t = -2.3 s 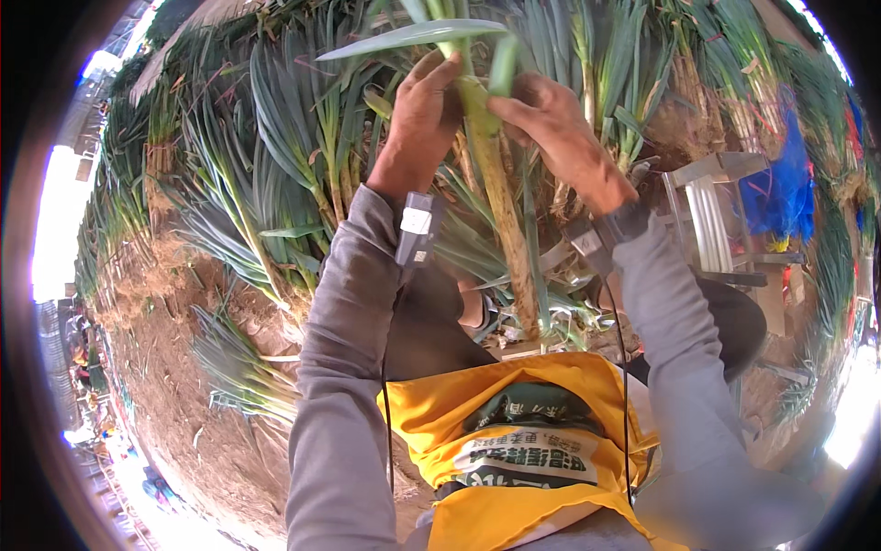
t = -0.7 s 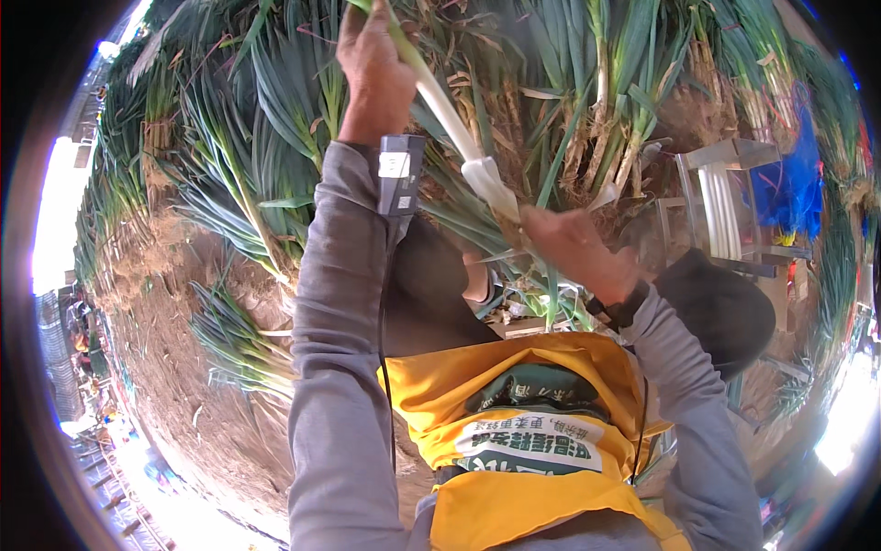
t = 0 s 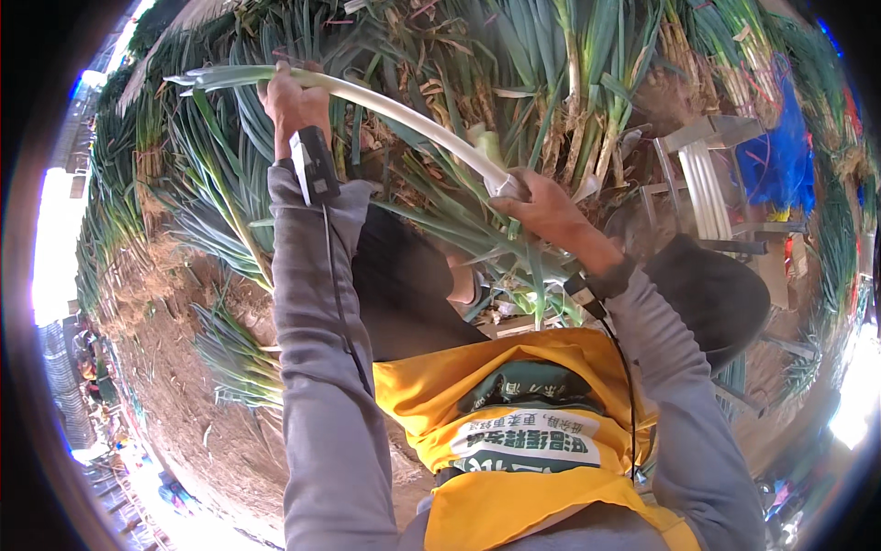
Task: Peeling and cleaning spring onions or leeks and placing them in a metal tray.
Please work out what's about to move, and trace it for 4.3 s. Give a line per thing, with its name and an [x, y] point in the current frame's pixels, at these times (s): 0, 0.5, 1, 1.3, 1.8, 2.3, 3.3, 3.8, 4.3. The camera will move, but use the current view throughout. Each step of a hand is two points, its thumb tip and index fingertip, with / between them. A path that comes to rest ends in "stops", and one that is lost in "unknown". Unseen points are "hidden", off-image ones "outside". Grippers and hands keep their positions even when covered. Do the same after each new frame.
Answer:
long spring onion: [392, 110] [421, 141] [406, 54] [409, 50] [756, 72] [798, 236] [742, 210] [737, 205] [737, 205]
left hand: [281, 60]/[281, 59] [349, 82]/[338, 85] [296, 54]/[307, 56] [310, 43]/[335, 31] [481, 27]/[497, 33] [562, 85]/[563, 90] [717, 201]/[725, 184] [722, 208]/[726, 195] [634, 121]/[626, 105]
right hand: [493, 203]/[504, 169] [571, 281]/[576, 271] [618, 188]/[617, 190] [499, 148]/[500, 128] [714, 47]/[714, 40] [805, 295]/[809, 291] [731, 267]/[729, 265] [736, 285]/[730, 281] [788, 191]/[786, 179]

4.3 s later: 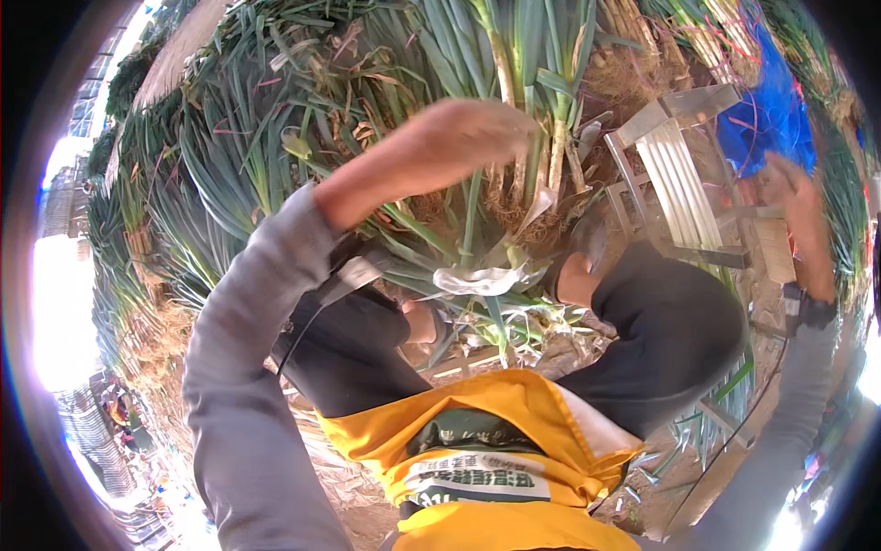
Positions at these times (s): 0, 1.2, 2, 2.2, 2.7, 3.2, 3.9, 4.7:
long spring onion: hidden [403, 155] [332, 204] [334, 202] [279, 211] [311, 189] [306, 208] [292, 195]
left hand: [521, 149]/[522, 124] [243, 187]/[268, 171] [272, 134]/[291, 120] [257, 135]/[280, 119] [198, 158]/[211, 139] [240, 131]/[263, 109] [264, 141]/[280, 112] [247, 148]/[233, 130]
right hand: [772, 171]/[770, 155] [413, 210]/[422, 208] [404, 325]/[403, 294] [351, 220]/[364, 177] [401, 232]/[417, 228] [304, 190]/[293, 156] [289, 192]/[296, 166] [368, 231]/[368, 205]

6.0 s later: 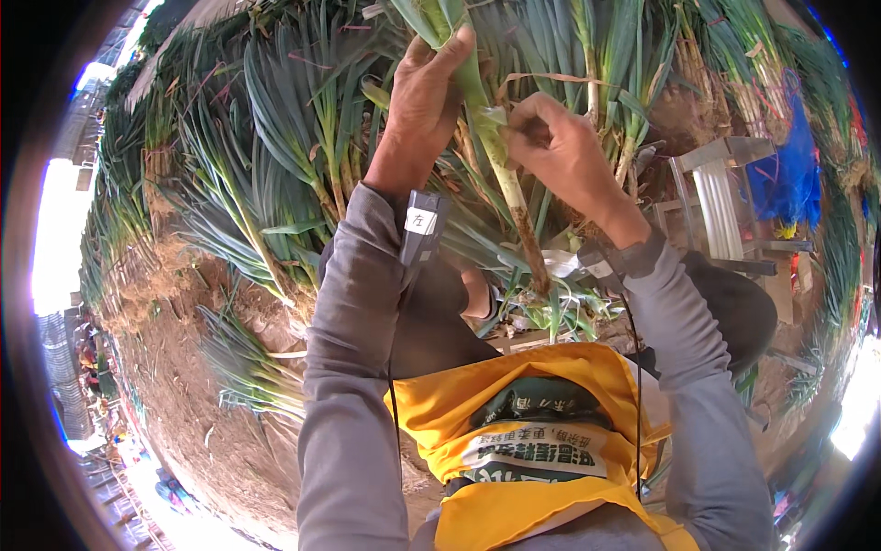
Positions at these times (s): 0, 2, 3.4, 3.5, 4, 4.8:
long spring onion: [489, 138] [377, 87] hidden hidden [769, 256] [746, 227]
left hand: [463, 31]/[465, 23] [292, 65]/[299, 62] [505, 102]/[506, 114] [517, 164]/[518, 153] [677, 196]/[677, 186] [710, 214]/[719, 201]
right hand: [508, 140]/[514, 130] [727, 273]/[739, 249] unknown

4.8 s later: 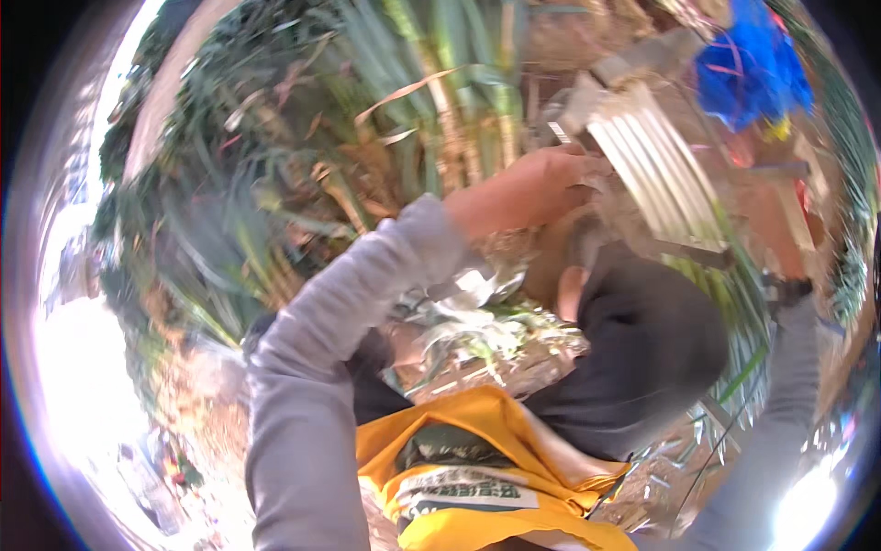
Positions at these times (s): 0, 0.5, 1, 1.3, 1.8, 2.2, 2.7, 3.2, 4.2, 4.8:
long spring onion: hidden hidden hidden [337, 186] [367, 214] [241, 285] [241, 280] [230, 304] [246, 283] [249, 254]
left hand: [577, 199]/[592, 168] [213, 242]/[231, 223] [182, 298]/[199, 274] [175, 301]/[191, 276] [170, 287]/[178, 265] [191, 248]/[201, 233] [178, 250]/[190, 225] [164, 268]/[174, 235] [177, 251]/[182, 225] [206, 224]/[224, 194]
right hand: [725, 190]/[721, 174] [442, 123]/[455, 107] [385, 217]/[395, 205] [357, 226]/[369, 224] [402, 270]/[424, 271] [260, 323]/[292, 313] [338, 351]/[339, 315] [206, 300]/[214, 265] [227, 268]/[231, 244] [256, 285]/[252, 244]

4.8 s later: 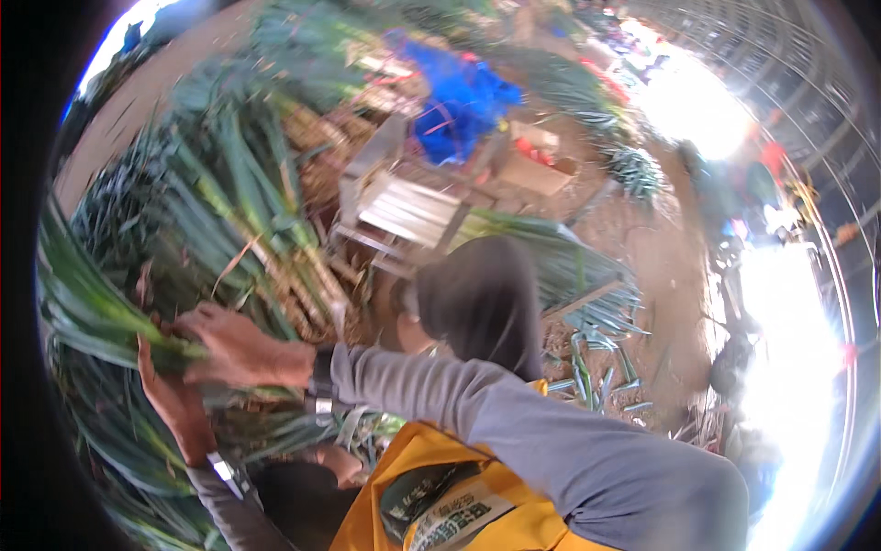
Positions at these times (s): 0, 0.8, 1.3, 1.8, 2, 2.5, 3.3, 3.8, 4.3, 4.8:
long spring onion: [186, 358] [197, 346] [170, 382] [174, 379] [180, 382] [176, 377] [187, 368] [188, 374] [180, 394] [175, 405]
left hand: [144, 341]/[153, 319] [182, 337]/[162, 306] [106, 344]/[98, 330] [111, 362]/[112, 345] [121, 353]/[127, 334] [120, 338]/[119, 324] [121, 342]/[122, 318] [132, 338]/[125, 323] [108, 336]/[108, 323] [92, 341]/[95, 326]
right hand: [200, 375]/[190, 335] [216, 373]/[216, 348] [382, 399]/[380, 392] [177, 362]/[171, 341] [149, 374]/[146, 353] [163, 363]/[160, 343] [188, 370]/[182, 350] [199, 378]/[199, 363] [242, 411]/[248, 403] [299, 408]/[303, 399]

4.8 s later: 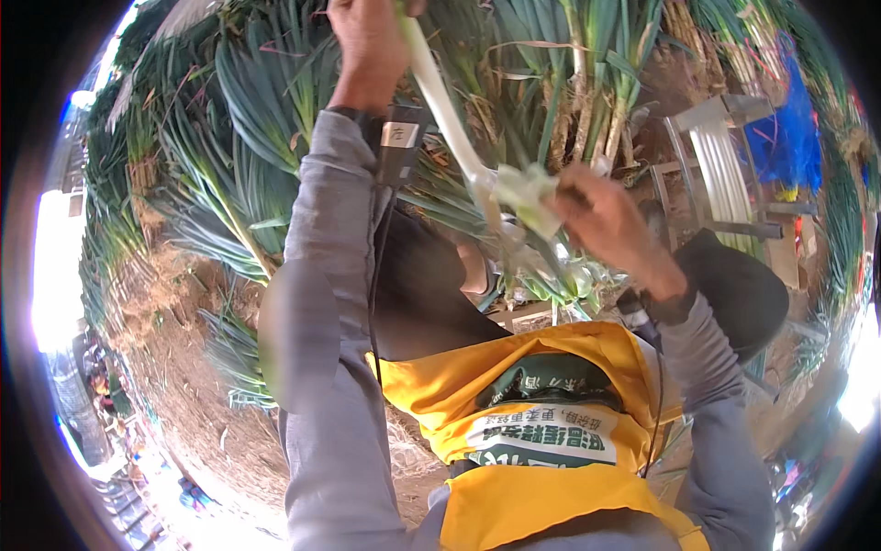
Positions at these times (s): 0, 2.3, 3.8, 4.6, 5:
long spring onion: [429, 83] [451, 56] hidden [778, 210] [753, 223]
left hand: outside outside [560, 20]/[562, 31] [742, 184]/[749, 173] [733, 180]/[736, 171]
right hand: [550, 213]/[557, 209] [494, 137]/[501, 129] unknown

